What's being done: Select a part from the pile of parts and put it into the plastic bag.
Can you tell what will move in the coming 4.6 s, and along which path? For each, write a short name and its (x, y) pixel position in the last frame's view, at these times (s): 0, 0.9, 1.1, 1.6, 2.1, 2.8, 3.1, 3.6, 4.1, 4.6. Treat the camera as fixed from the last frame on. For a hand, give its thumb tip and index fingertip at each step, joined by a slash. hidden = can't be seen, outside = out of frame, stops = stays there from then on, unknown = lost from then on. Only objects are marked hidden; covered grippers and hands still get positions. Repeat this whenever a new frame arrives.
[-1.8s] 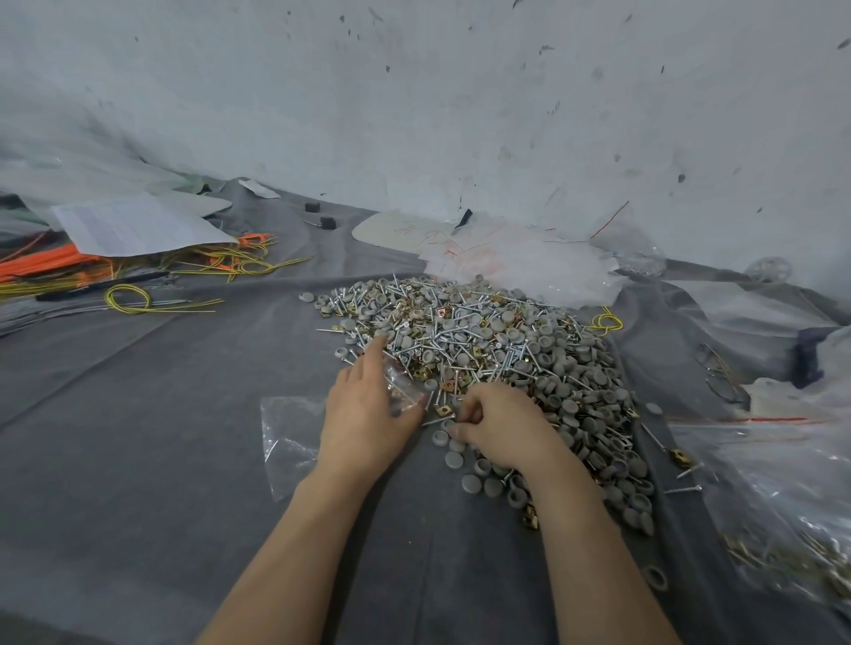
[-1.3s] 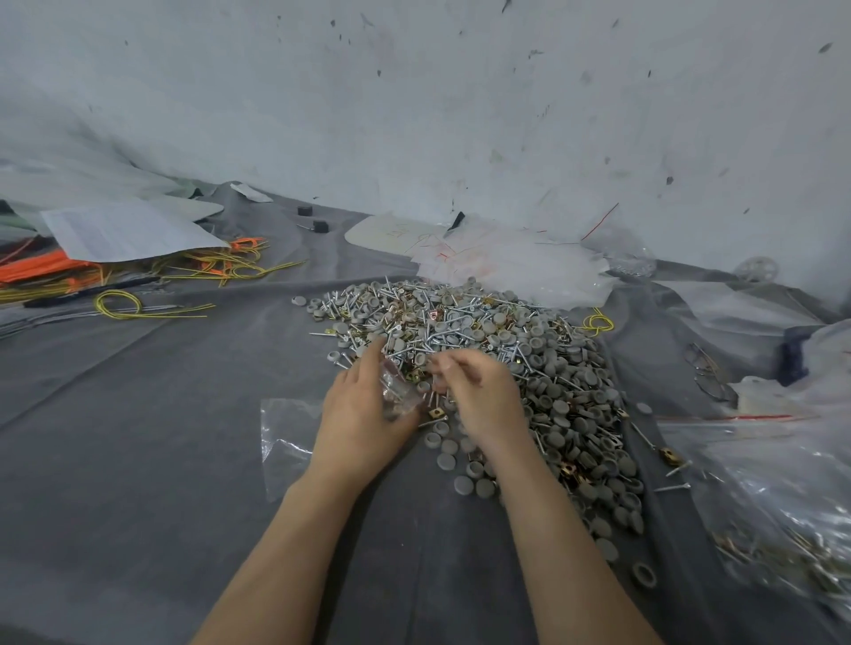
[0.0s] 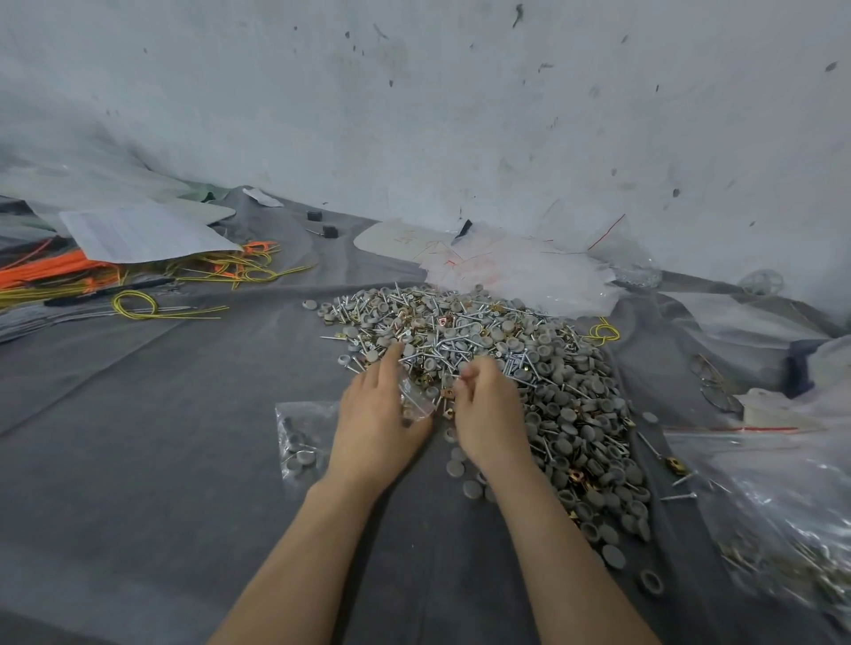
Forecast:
left hand: (428, 409)/(398, 336) (407, 401)/(369, 334) (408, 401)/(370, 335) (412, 403)/(377, 337) (409, 401)/(371, 334) (416, 409)/(383, 339) (413, 404)/(374, 336) (415, 407)/(380, 337) stops
right hand: (458, 374)/(459, 368) (441, 400)/(437, 394) (448, 402)/(445, 391) (450, 374)/(447, 362) (435, 377)/(435, 373) (409, 376)/(410, 377) (464, 382)/(474, 372) (473, 360)/(478, 353) (449, 383)/(453, 379) (450, 370)/(453, 374)

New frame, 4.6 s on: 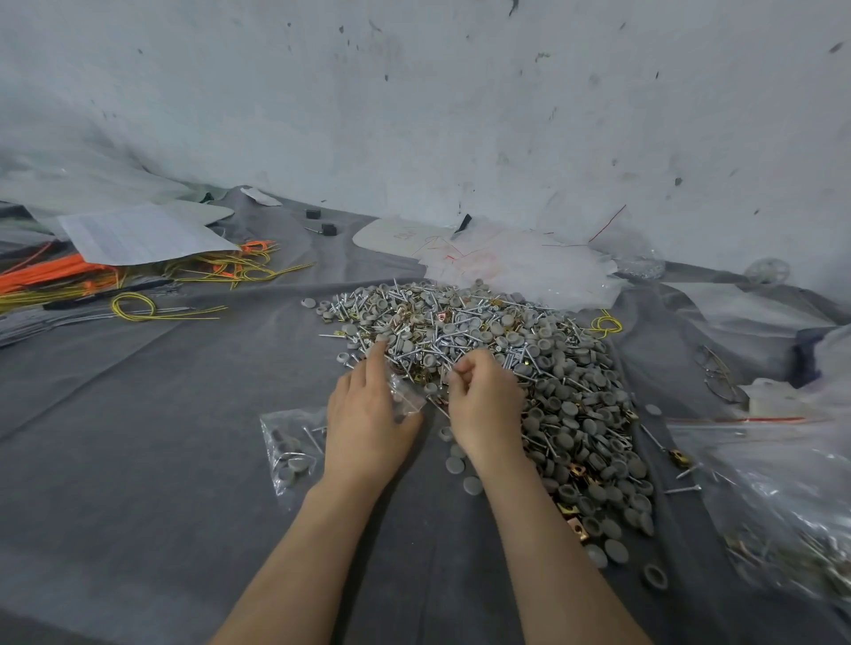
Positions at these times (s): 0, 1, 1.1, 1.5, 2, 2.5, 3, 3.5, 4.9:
small clear plastic zip bag: (316, 438) (317, 439) (317, 440) (317, 439) (317, 439) (307, 435) (281, 391) (310, 446) (310, 446)
silver screw: hidden hidden hidden hidden hidden (437, 378) (433, 397) (419, 388) hidden
left hand: (414, 408)/(381, 336) (419, 405)/(382, 332) (419, 405)/(382, 332) (417, 406)/(382, 335) (418, 405)/(383, 334) (409, 375)/(360, 319) (312, 297)/(243, 247) (410, 407)/(380, 343) (409, 410)/(379, 346)
right hand: (449, 366)/(452, 369) (441, 395)/(456, 394) (446, 396)/(454, 396) (450, 393)/(453, 393) (458, 371)/(463, 378) (438, 370)/(431, 363) (436, 378)/(433, 387) (432, 391)/(423, 384) (427, 388)/(418, 381)

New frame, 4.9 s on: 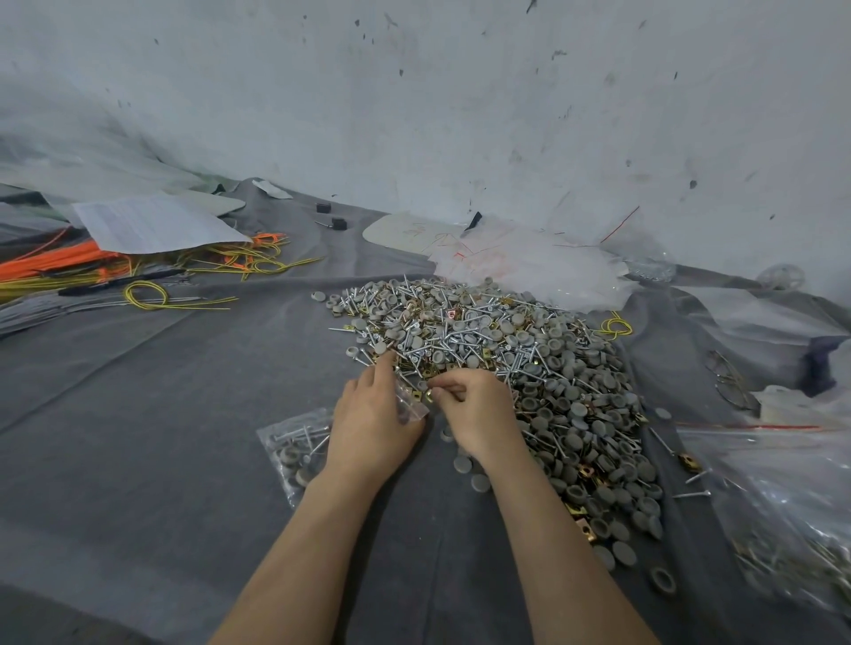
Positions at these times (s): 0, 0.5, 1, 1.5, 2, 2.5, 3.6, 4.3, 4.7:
left hand: (418, 406)/(389, 341) (421, 401)/(420, 380) (417, 391)/(417, 386) (427, 398)/(430, 376) (423, 395)/(428, 373) (431, 393)/(434, 371) (421, 379)/(422, 382) (419, 370)/(423, 390) (407, 379)/(409, 394)
right hand: (436, 385)/(427, 377) (425, 382)/(425, 380) (428, 388)/(420, 380) (434, 380)/(432, 376) (433, 375)/(428, 378) (434, 376)/(433, 376) (423, 378)/(426, 374) (429, 365)/(426, 363) (420, 368)/(418, 368)

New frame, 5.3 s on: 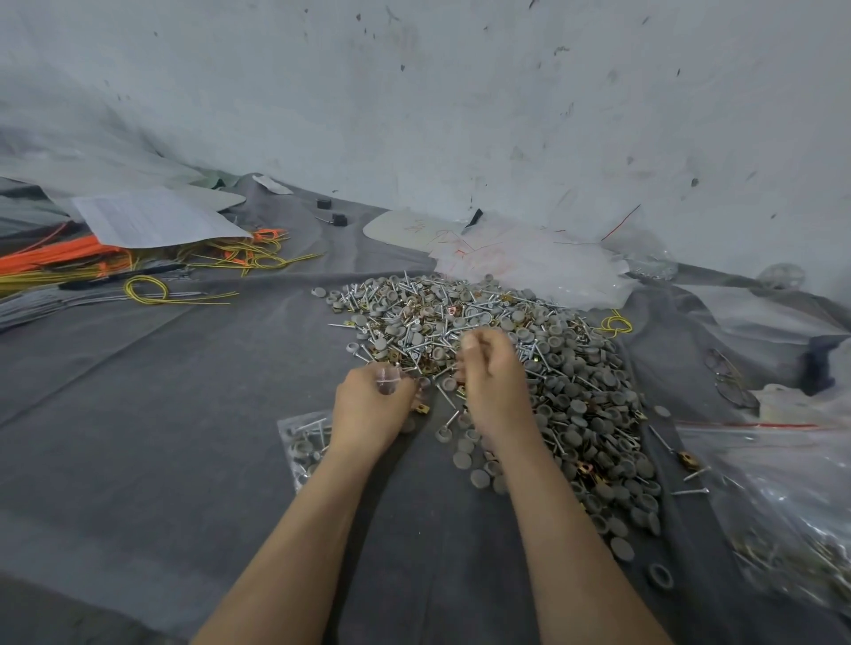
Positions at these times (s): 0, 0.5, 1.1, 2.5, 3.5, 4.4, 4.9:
left hand: (403, 382)/(405, 395) (436, 398)/(405, 328) (431, 389)/(378, 309) (404, 367)/(345, 309) (393, 355)/(334, 307) (425, 375)/(376, 309) (389, 350)/(324, 307)
right hand: (459, 333)/(451, 345) (452, 357)/(457, 354) (433, 387)/(429, 376) (440, 370)/(439, 367) (436, 369)/(425, 360) (424, 350)/(424, 342) (424, 392)/(409, 377)

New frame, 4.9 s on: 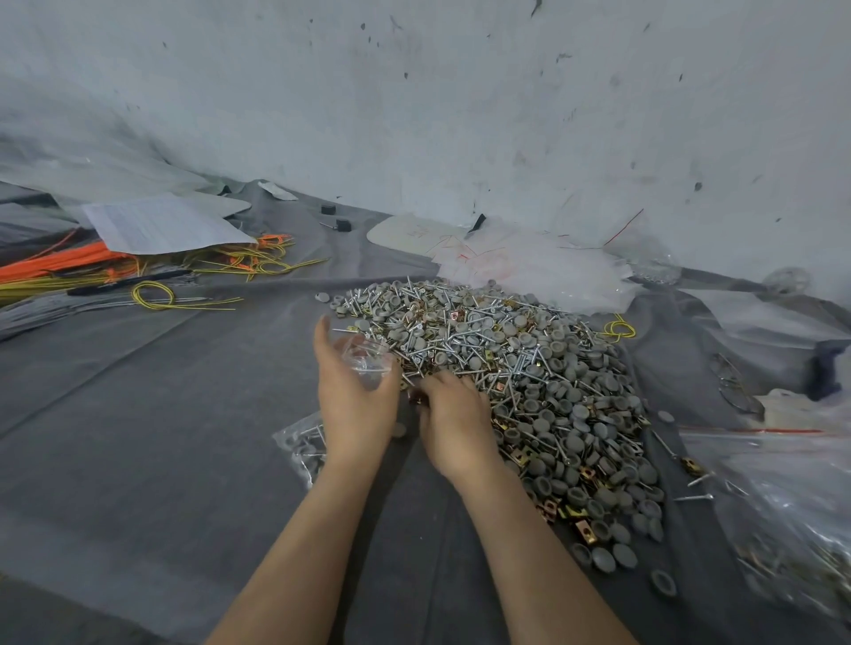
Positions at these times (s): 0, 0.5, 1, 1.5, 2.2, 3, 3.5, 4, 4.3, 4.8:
small clear plastic zip bag: (316, 434) (324, 432) (319, 435) (320, 433) (336, 434) stops
small brass square nut: hidden hidden (413, 396) (416, 393) (438, 377) (420, 373) (438, 369) (437, 371) (436, 373) hidden
left hand: (391, 355)/(328, 312) (419, 376)/(363, 314) (398, 361)/(340, 316) (402, 362)/(344, 315) (437, 393)/(436, 374) (410, 374)/(413, 371) (426, 376)/(432, 368) (426, 375)/(426, 384) stops
right hand: (426, 397)/(412, 382) (433, 387)/(426, 377) (440, 368)/(423, 354) (426, 402)/(417, 391) (441, 379)/(443, 373) (427, 375)/(425, 366) (441, 377)/(431, 372) (440, 371)/(428, 376) (439, 367)/(428, 374) (463, 357)/(449, 371)

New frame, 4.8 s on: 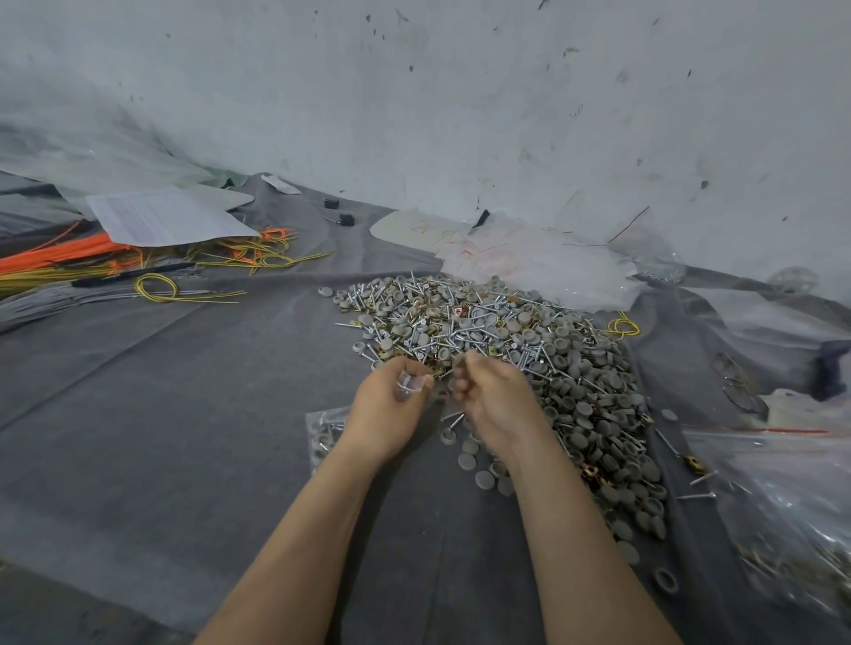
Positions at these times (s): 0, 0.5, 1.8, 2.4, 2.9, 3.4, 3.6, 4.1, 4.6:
small clear plastic zip bag: (336, 427) (340, 429) (387, 415) (390, 418) (395, 423) (381, 435) stops
left hand: (426, 374)/(429, 377) (433, 382)/(433, 371) (431, 442)/(383, 398) (442, 441)/(390, 391) (435, 441)/(379, 389) (493, 465)/(465, 399) (496, 473)/(465, 405) (493, 472)/(468, 407) (488, 468)/(470, 406)
right hand: (467, 353)/(452, 366) (435, 361)/(427, 364) (489, 360)/(483, 355) (485, 365)/(473, 358) (482, 365)/(472, 359) stops

